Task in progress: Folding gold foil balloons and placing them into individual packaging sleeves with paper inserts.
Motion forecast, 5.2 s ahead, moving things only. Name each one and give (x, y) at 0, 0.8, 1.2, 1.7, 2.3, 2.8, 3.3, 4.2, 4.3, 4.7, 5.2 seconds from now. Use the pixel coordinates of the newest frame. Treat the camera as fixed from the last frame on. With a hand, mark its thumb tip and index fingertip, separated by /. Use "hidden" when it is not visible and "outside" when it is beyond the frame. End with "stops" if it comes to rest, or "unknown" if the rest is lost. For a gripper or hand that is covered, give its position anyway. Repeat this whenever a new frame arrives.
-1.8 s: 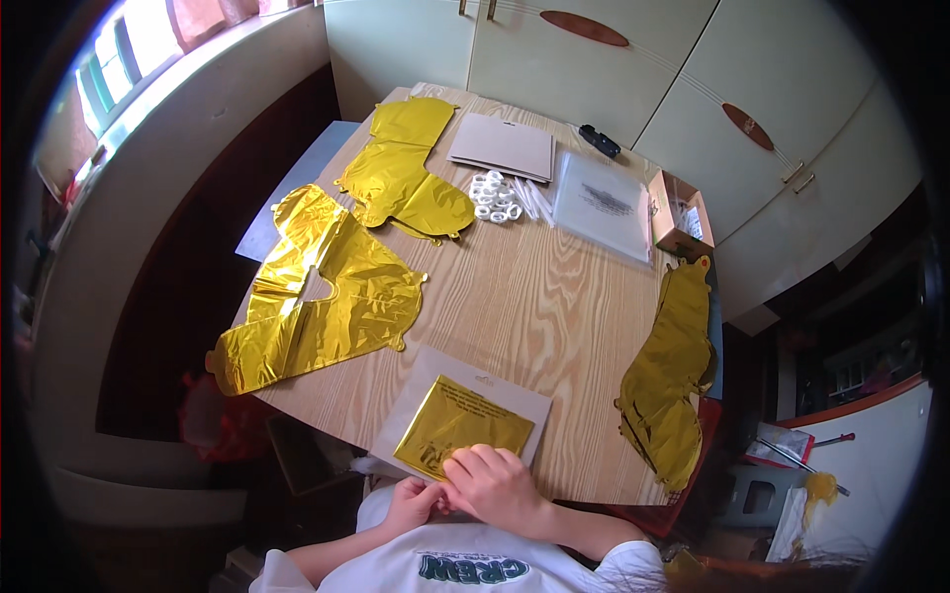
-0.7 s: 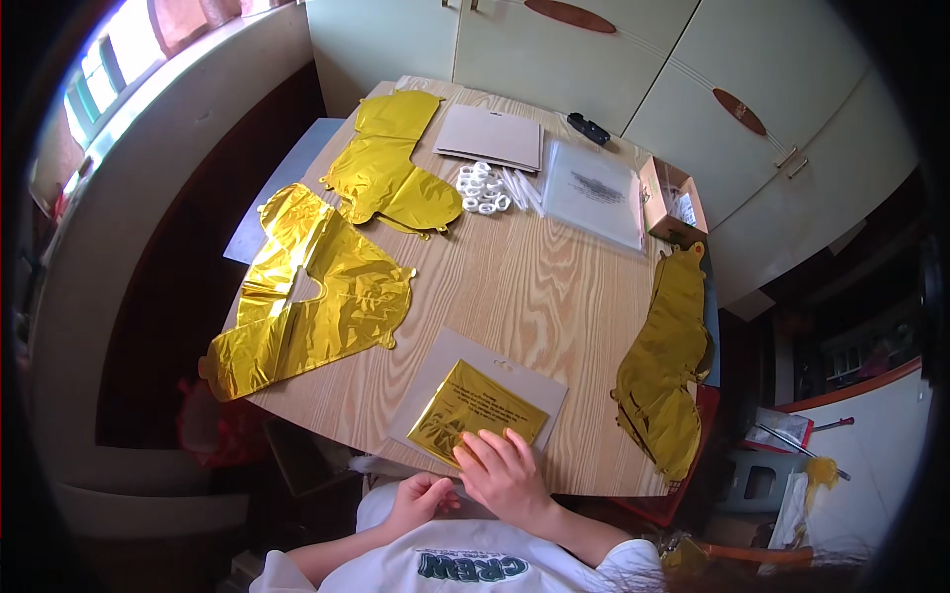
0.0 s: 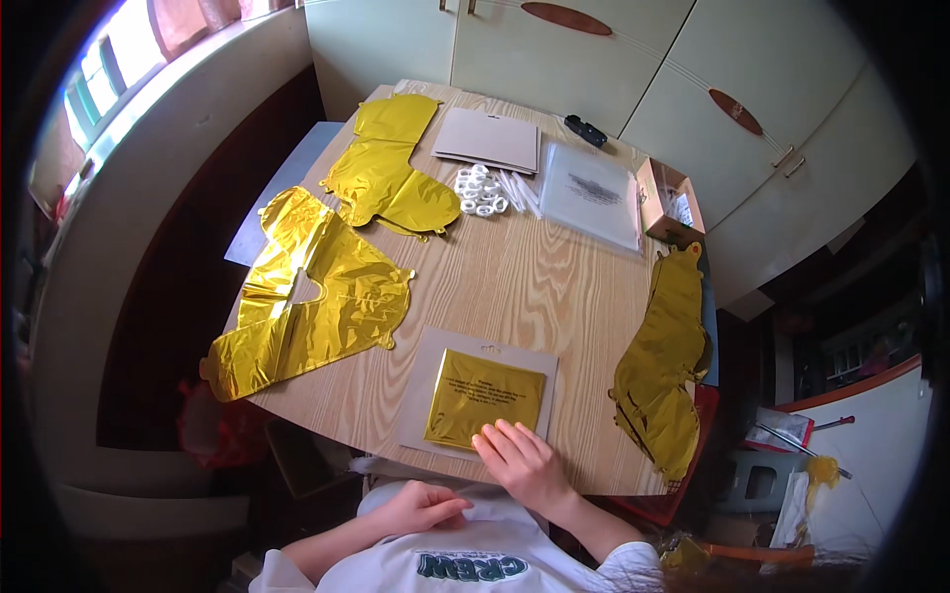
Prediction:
clear sleeve with card and folded gold balloon: (481, 397) (483, 334) (484, 345) (489, 347) (497, 346) (478, 342) (470, 343) stops
small white ribbon roll: hidden hidden (501, 208) (508, 251) hidden hidden hidden hidden hidden hidden hidden
white plastic straw: hidden hidden hidden hidden hidden hidden (536, 211) hidden hidden hidden (523, 412)
left hand: (460, 503)/(465, 502) (453, 366)/(456, 351) (440, 357)/(440, 348) (438, 348)/(435, 341) (450, 358)/(446, 348) (450, 375)/(449, 359) (483, 369)/(492, 331) (485, 411)/(506, 339) (479, 414)/(507, 345) (477, 409)/(504, 379) unknown
right hand: (494, 455)/(483, 438) (507, 370)/(501, 345) (503, 217)/(504, 212) (517, 259)/(515, 254) (498, 401)/(491, 384) (474, 444)/(466, 401) (544, 230)/(543, 225) (558, 323)/(562, 319) (560, 393)/(560, 386) (528, 454)/(525, 449) (525, 439)/(521, 435)

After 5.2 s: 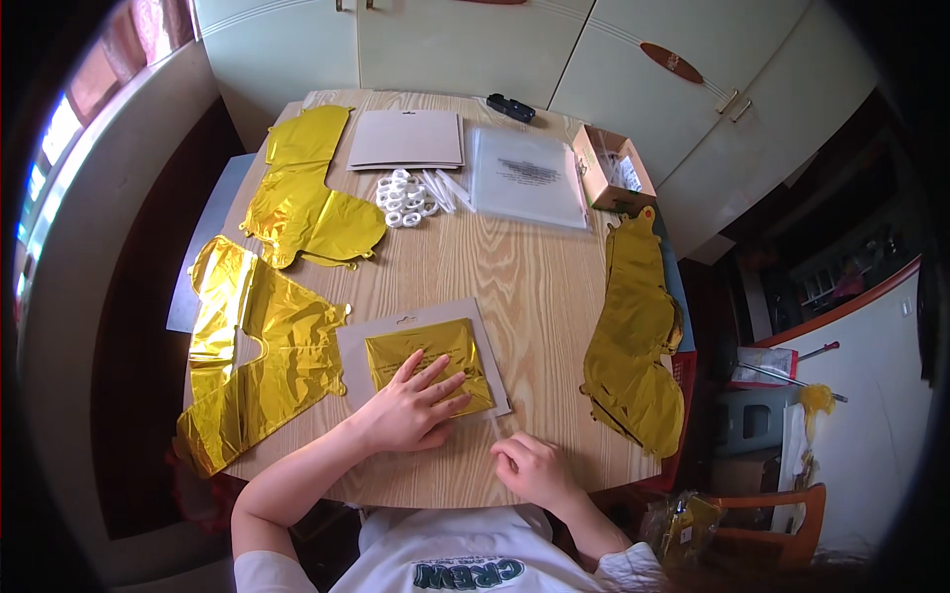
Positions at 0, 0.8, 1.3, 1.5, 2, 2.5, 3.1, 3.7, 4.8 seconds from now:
clear sleeve with card and folded gold balloon: (423, 364) (423, 366) (425, 370) (426, 371) (428, 373) (429, 373) (431, 374) (433, 379) (438, 391)
white plastic straw: (494, 427) (496, 398) (495, 376) (496, 374) hidden hidden hidden hidden hidden
right hand: (502, 454)/(497, 452) (500, 444)/(496, 423) (503, 422)/(497, 400) (505, 420)/(497, 404) (496, 432)/(495, 395) (467, 444)/(463, 422) (389, 469)/(388, 464) (529, 464)/(537, 465) (494, 451)/(483, 426)

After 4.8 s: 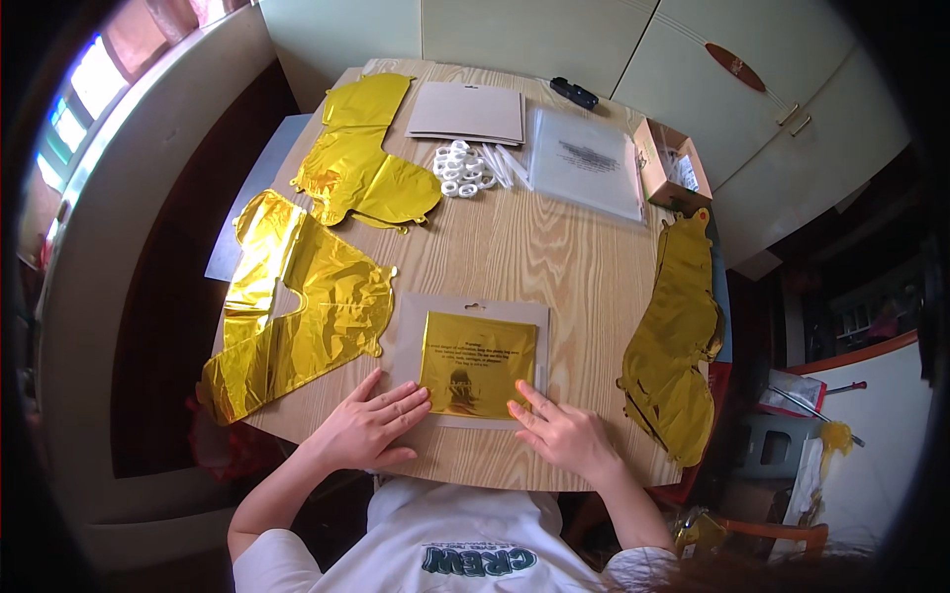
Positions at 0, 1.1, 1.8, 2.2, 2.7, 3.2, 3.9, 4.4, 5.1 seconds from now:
clear sleeve with card and folded gold balloon: (475, 365) (469, 391) (469, 391) (469, 391) (469, 406) (469, 408) (469, 405) (467, 400) (466, 398)
thin adhesive backing strip: hidden hidden hidden hidden (617, 473) hidden hidden hidden (581, 472)
left hand: (414, 455)/(424, 402) (400, 476)/(420, 440) (401, 477)/(422, 439) (404, 476)/(420, 441) (397, 472)/(404, 459) (394, 464)/(393, 460) (394, 449)/(390, 461) (387, 443)/(375, 441) (443, 487)/(438, 443)
right hand: (521, 433)/(515, 406) (540, 452)/(534, 445) (538, 452)/(538, 448) (534, 477)/(540, 451) (531, 490)/(541, 468) (534, 470)/(542, 471) (534, 460)/(543, 470) (544, 453)/(550, 447) (513, 473)/(497, 452)

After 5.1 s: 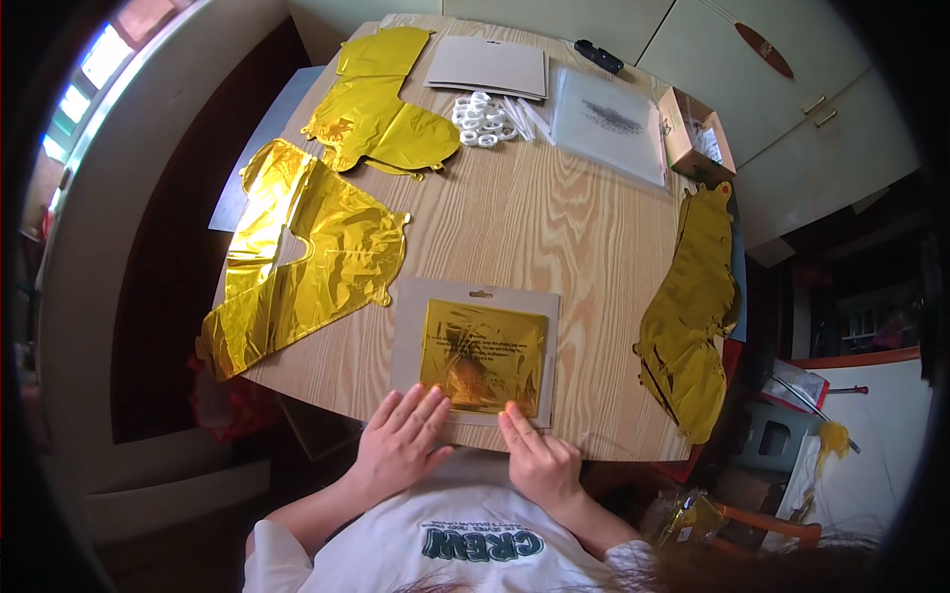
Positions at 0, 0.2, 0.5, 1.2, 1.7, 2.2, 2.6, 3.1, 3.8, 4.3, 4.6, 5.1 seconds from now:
clear sleeve with card and folded gold balloon: (477, 354) (477, 354) (480, 354) (484, 353) (482, 354) (535, 335) (511, 347) (519, 348) (503, 327) (520, 352) (524, 354) (499, 346)
thin adhesive backing strip: (592, 440) (602, 444) (611, 446) (615, 452) hidden hidden hidden hidden hidden hidden hidden hidden
left hand: (448, 449)/(445, 402) (432, 445)/(426, 396) (427, 438)/(414, 391) (412, 426)/(401, 385) (410, 401)/(397, 356) (432, 323)/(433, 304) (441, 328)/(436, 287) (454, 347)/(456, 323) (450, 322)/(449, 298) (463, 333)/(470, 315) (474, 339)/(476, 317) (464, 335)/(454, 276)
right hand: (522, 437)/(507, 413) (541, 437)/(528, 414) (544, 439)/(531, 417) (548, 439)/(543, 414) (553, 435)/(550, 407) (630, 357)/(629, 331) (633, 348)/(617, 328) (585, 350)/(588, 348) (570, 377)/(567, 349) (570, 347)/(570, 326) (580, 340)/(574, 329) (543, 365)/(557, 328)

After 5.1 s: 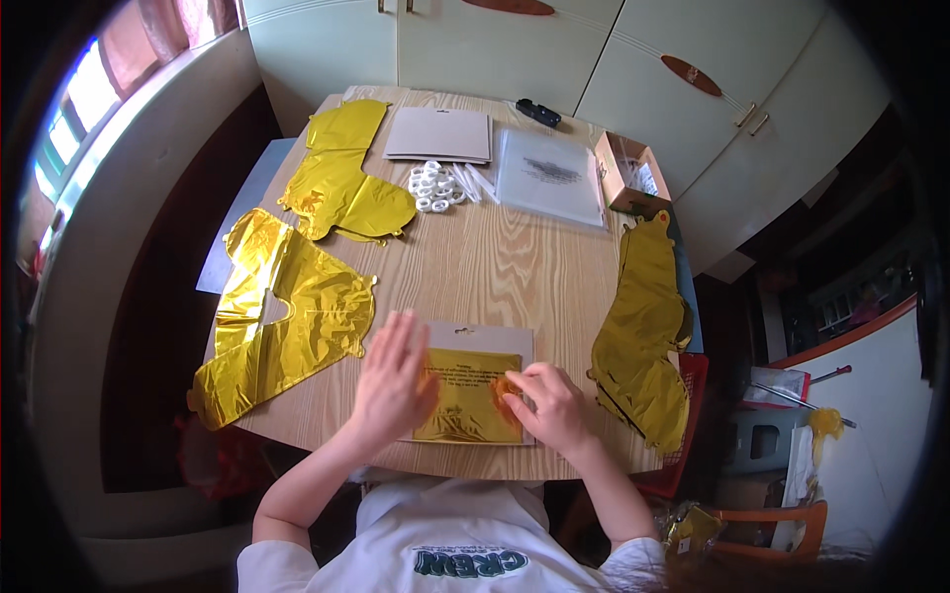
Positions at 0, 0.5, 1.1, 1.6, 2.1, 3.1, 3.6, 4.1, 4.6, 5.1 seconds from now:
clear sleeve with card and folded gold balloon: (465, 385) (464, 387) (464, 381) (512, 379) (770, 415) (667, 394) hidden hidden hidden hidden
left hand: (433, 379)/(420, 327) (471, 421)/(444, 351) (415, 350)/(393, 314) (438, 406)/(449, 395) (508, 471)/(533, 459) (434, 426)/(454, 414) (515, 507)/(524, 466) (376, 487)/(382, 482) (308, 457)/(314, 459) (303, 467)/(312, 467)
right hand: (506, 399)/(515, 365) (499, 450)/(503, 368) (497, 450)/(520, 355) (559, 461)/(581, 400) (754, 440)/(760, 434) (643, 445)/(644, 449) (563, 491)/(542, 504) (383, 463)/(395, 486) (368, 487)/(361, 475) (409, 442)/(392, 423)

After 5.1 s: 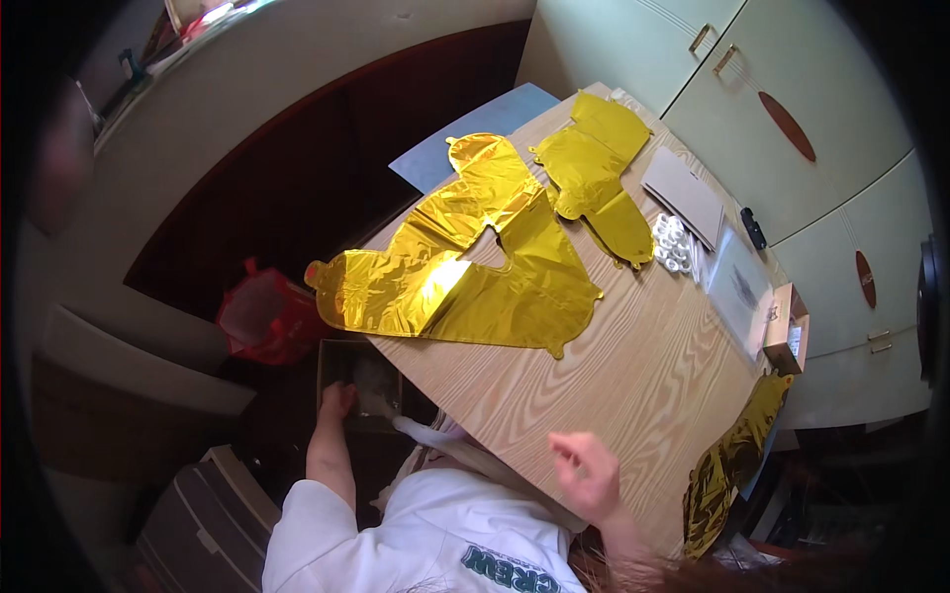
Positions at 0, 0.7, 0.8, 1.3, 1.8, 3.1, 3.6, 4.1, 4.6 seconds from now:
gold foil letter A balloon: (487, 271) (476, 270) (490, 270) (481, 263) (475, 257) (346, 123) (315, 75) (273, 69) (436, 275)
left hand: (348, 382)/(355, 386) (356, 386)/(355, 388) (354, 390)/(346, 388) (404, 393)/(389, 377) (456, 197)/(446, 198) (238, 40)/(230, 49) (217, 10)/(207, 20) outside (540, 320)/(561, 296)
right hand: (554, 458)/(552, 435) (529, 311)/(546, 291) (531, 309)/(542, 299) (539, 262)/(550, 275) (531, 285)/(560, 244) unknown

